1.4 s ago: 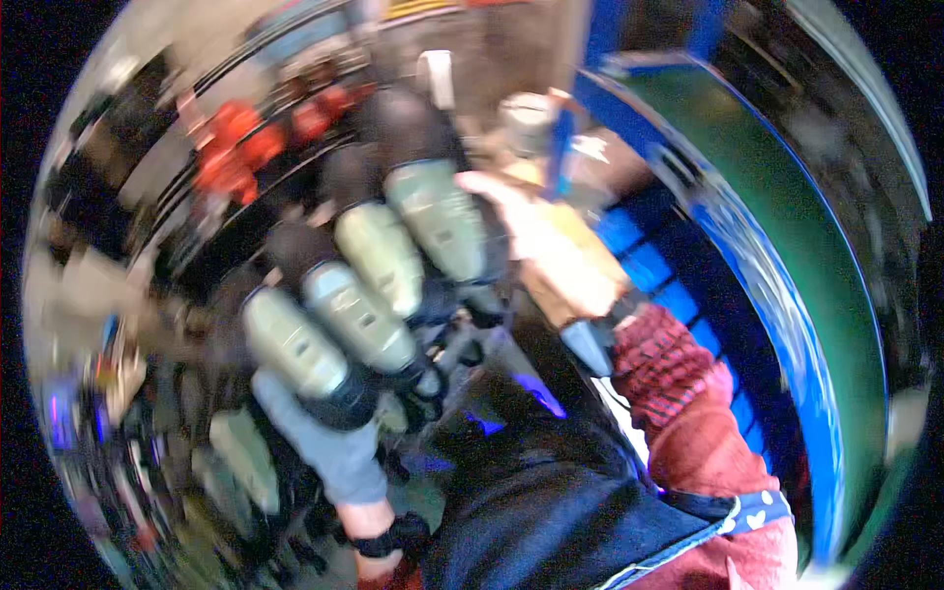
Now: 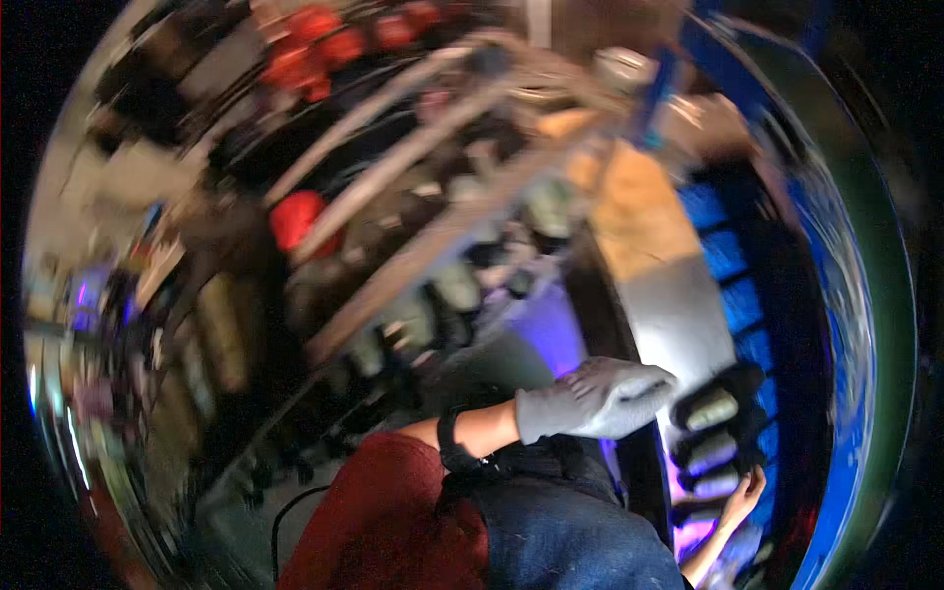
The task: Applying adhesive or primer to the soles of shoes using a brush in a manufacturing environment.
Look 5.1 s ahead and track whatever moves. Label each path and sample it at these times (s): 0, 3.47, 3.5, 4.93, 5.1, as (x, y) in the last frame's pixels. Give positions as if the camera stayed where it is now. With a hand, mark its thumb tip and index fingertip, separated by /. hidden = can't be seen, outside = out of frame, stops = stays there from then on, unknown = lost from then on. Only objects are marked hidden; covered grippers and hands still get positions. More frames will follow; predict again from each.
first bunch of four black shoes on lasts: (717, 450) hidden hidden (736, 460) (736, 460)
second bunch of four black shoes on lasts: hidden (190, 460) (190, 460) (465, 364) (659, 366)
left hand: (657, 403)/(664, 385) (154, 515)/(155, 508) (158, 513)/(165, 506) (370, 464)/(373, 394) (584, 396)/(584, 335)
right hand: (746, 473)/(753, 464) (210, 394)/(230, 382) (197, 399)/(215, 389) (634, 426)/(586, 389) (733, 432)/(705, 404)

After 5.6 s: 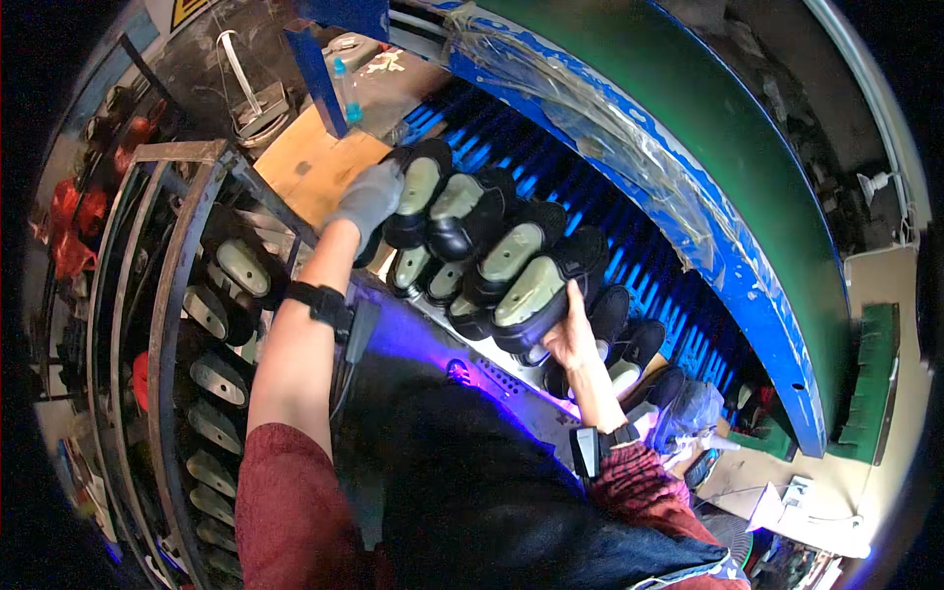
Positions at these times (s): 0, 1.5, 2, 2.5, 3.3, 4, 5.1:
second bunch of four black shoes on lasts: (494, 243) (515, 277) stops
black shoe on a last: (656, 401) (656, 401) (656, 401) (656, 401) (657, 401) (603, 454) (609, 463)
glue brush with wrapped handle: hidden hidden hidden hidden (687, 441) (659, 443) (652, 463)
left hand: (404, 172)/(399, 166) (177, 190)/(163, 183) unknown
right hand: (572, 281)/(541, 278) (564, 398)/(564, 386) (596, 464)/(601, 454) (631, 482)/(630, 485) (682, 437)/(685, 439) (664, 438)/(664, 438) (651, 457)/(650, 459)

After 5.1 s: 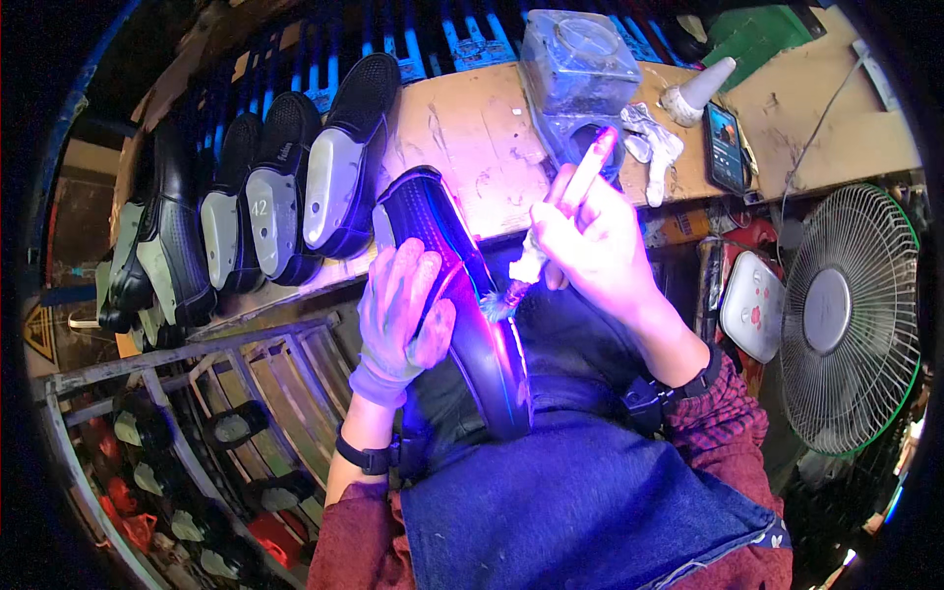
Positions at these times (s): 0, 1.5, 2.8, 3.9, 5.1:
black shoe on a last: (460, 302) (473, 273) (466, 252) (383, 286) (434, 102)
glue brush with wrapped handle: (558, 221) (615, 168) (516, 112) (664, 258) (692, 101)
left hand: (443, 295)/(443, 279) (478, 357)/(484, 251) (447, 276)/(456, 252) (446, 290)/(431, 247) (418, 67)/(447, 71)
right hand: (533, 211)/(546, 218) (595, 145)/(611, 148) (500, 101)/(515, 114) (606, 358)/(607, 284) (671, 93)/(662, 80)

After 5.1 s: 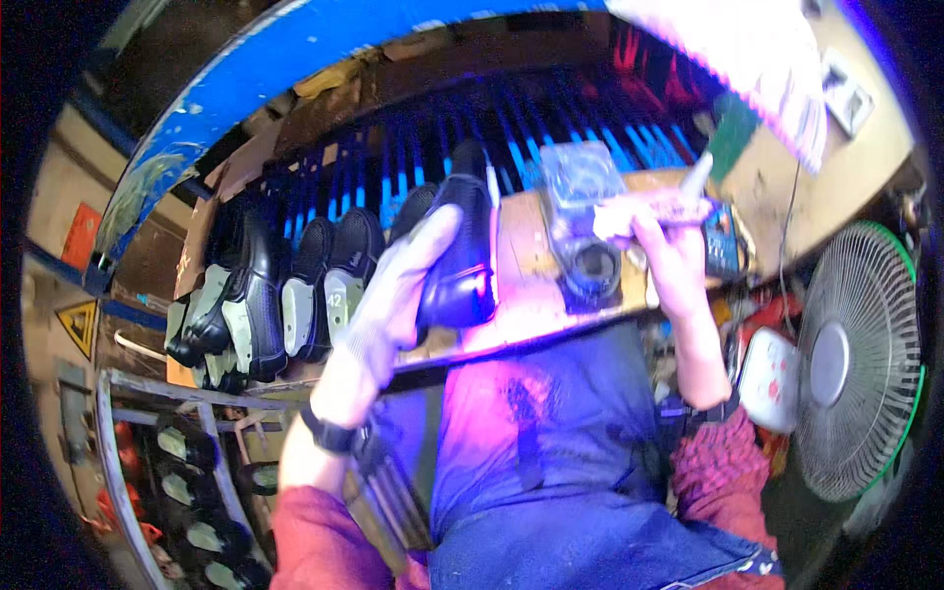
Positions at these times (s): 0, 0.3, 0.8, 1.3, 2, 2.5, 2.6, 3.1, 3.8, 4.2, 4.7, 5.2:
black shoe on a last: (460, 243) (456, 104) (485, 155) stops
black shoe on a last: (411, 214) (413, 235) (415, 257) (401, 264) (464, 395) (459, 396) (457, 394) (471, 393) (455, 361) (472, 383) (478, 378) (476, 356)
glue brush with wrapped handle: (649, 215) (649, 253) (615, 247) (623, 255) (490, 280) (476, 278) (491, 293) (562, 353) (588, 309) (547, 287) (625, 253) (618, 285)
left hand: (448, 219)/(472, 214) (496, 130)/(473, 129) (441, 252)/(396, 212) (419, 256)/(367, 206) (471, 431)/(445, 379) (473, 435)/(445, 381) (468, 432)/(443, 374) (446, 368)/(428, 336) (482, 441)/(454, 341) (486, 449)/(485, 361) (433, 340)/(466, 338) (447, 374)/(484, 361)
right hand: (631, 214)/(625, 204) (654, 245)/(648, 234) (604, 247)/(610, 241) (605, 263)/(609, 250) (476, 275)/(489, 283) (462, 277)/(479, 282) (470, 293)/(483, 298) (520, 356)/(542, 358) (568, 284)/(578, 294) (515, 282)/(527, 282) (591, 258)/(602, 263) (601, 276)/(606, 278)

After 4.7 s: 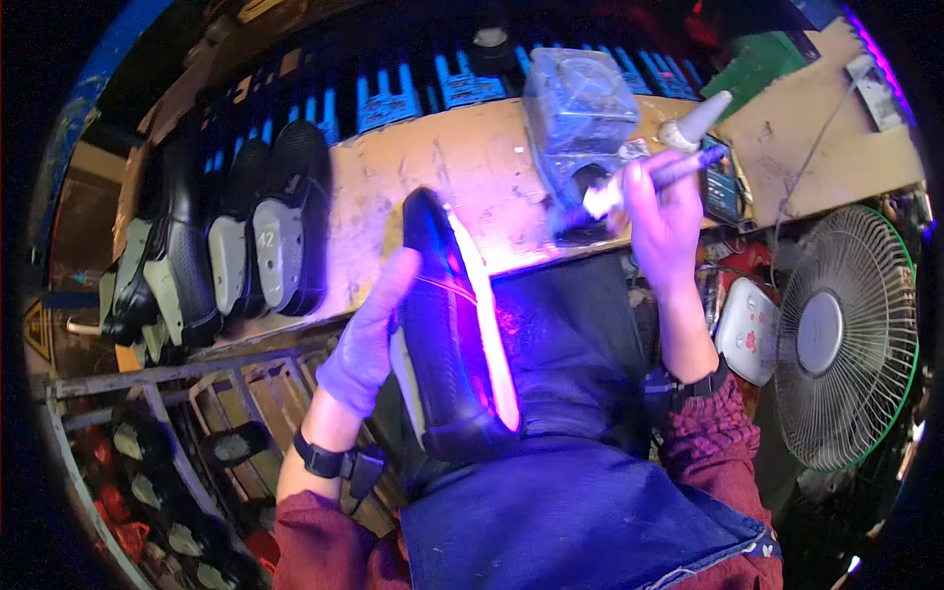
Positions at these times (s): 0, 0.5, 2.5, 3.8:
black shoe on a last: (454, 324) (446, 297) (381, 281) (429, 71)
black shoe on a last marked 42: (292, 218) (292, 218) (292, 218) (339, 244)
glue brush with wrapped handle: (646, 183) (633, 219) (514, 128) (621, 184)
left hand: (396, 280)/(436, 275) (415, 321)/(457, 300) (356, 274)/(413, 244) (361, 274)/(330, 166)
right hand: (604, 183)/(615, 190) (613, 206)/(617, 209) (537, 148)/(532, 131) (604, 186)/(609, 173)

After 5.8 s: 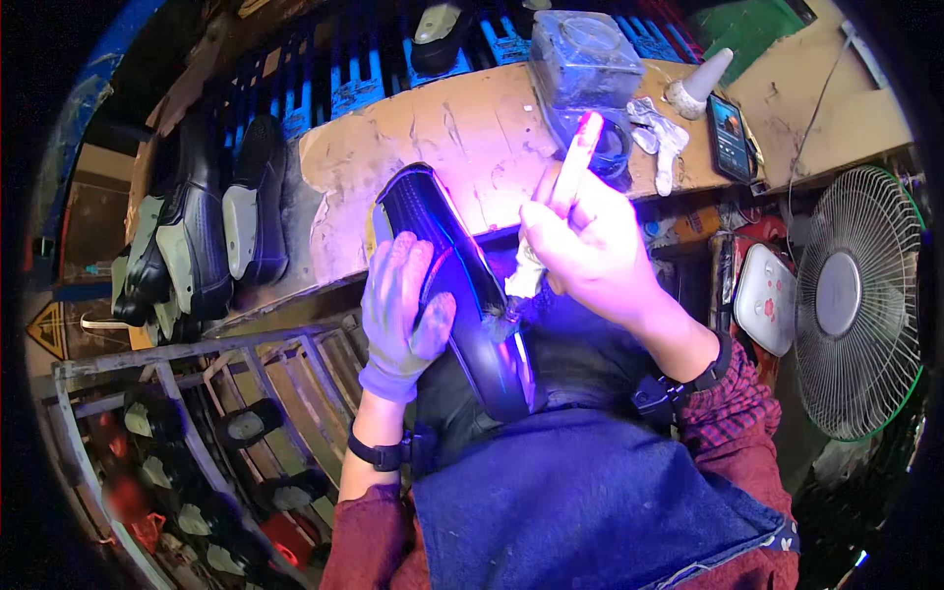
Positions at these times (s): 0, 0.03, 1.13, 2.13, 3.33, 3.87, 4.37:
black shoe on a last marked 42: (457, 292) (458, 294) (463, 275) (451, 245) (433, 218) (372, 300) (371, 243)
glue brush with wrapped handle: (549, 221) (555, 225) (586, 113) (664, 136) (504, 227) (531, 235) (620, 83)
left hand: (445, 289)/(441, 268) (439, 284)/(438, 268) (491, 375)/(469, 242) (413, 271)/(460, 255) (402, 257)/(471, 237) (428, 304)/(408, 254) (424, 317)/(418, 255)
right hand: (519, 216)/(532, 228) (523, 224)/(536, 235) (542, 94)/(561, 100) (660, 127)/(661, 133) (465, 284)/(494, 253) (493, 334)/(464, 277) (609, 60)/(600, 56)

